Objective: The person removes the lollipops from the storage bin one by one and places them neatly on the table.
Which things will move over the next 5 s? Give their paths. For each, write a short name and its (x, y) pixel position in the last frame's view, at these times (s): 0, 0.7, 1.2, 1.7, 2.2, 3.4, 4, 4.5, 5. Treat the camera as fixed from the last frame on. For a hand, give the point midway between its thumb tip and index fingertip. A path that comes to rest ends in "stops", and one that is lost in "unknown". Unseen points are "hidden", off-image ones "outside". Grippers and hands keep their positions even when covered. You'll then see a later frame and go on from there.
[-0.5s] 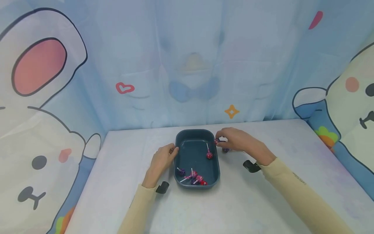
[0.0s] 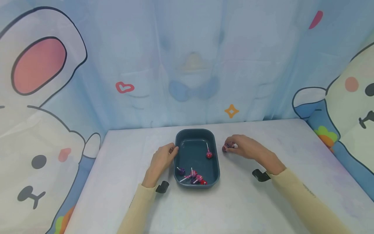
purple lollipop: (226, 147) (227, 156) stops
pink lollipop: (209, 155) (209, 155) (209, 155) (209, 155) (209, 155) hidden hidden (204, 149) (205, 148)
right hand: (235, 148) (236, 156) (235, 155) (234, 145) (226, 142) (215, 151) (216, 151) (214, 150) (215, 148)

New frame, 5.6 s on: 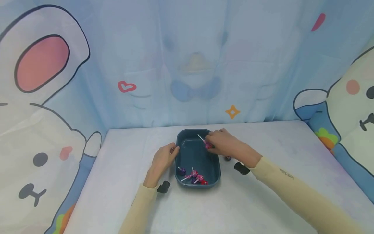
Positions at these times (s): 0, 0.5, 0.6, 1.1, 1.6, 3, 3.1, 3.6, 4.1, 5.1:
pink lollipop: (208, 145) (213, 143) (215, 143) (226, 145) (235, 149) (241, 156) stops
right hand: (218, 147) (223, 145) (225, 144) (236, 147) (245, 151) (250, 157) (250, 157) (248, 148) (241, 144) (214, 148)

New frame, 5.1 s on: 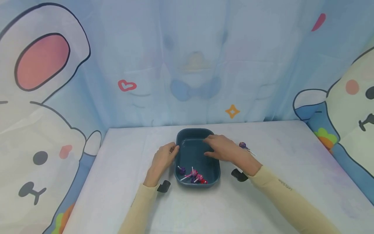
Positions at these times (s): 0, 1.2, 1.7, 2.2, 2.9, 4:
pink lollipop: (195, 173) (195, 173) (194, 173) (194, 168) (200, 157) hidden
right hand: (214, 148) (203, 170) (203, 171) (204, 166) (210, 157) unknown

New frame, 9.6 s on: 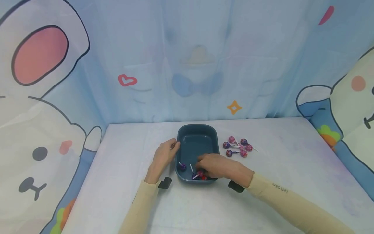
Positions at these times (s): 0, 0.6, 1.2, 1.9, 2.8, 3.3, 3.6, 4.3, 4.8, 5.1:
pink lollipop: (200, 174) (202, 166) (211, 149) (231, 136) (241, 135) stops
right hand: (210, 171) (212, 164) (221, 149) (240, 138) (250, 136) (250, 137) (250, 137) (249, 131) (243, 130) (238, 132)

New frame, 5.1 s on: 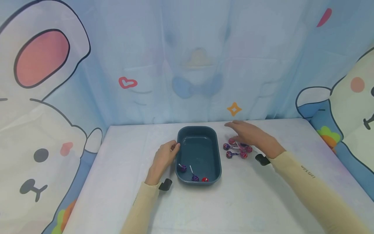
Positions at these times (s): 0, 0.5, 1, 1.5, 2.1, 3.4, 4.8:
purple lollipop: (183, 168) (183, 168) (183, 168) (183, 168) (183, 168) (183, 167) (191, 156)
right hand: (238, 133) (227, 135) (215, 143) (205, 151) (197, 160) (192, 167) (201, 156)

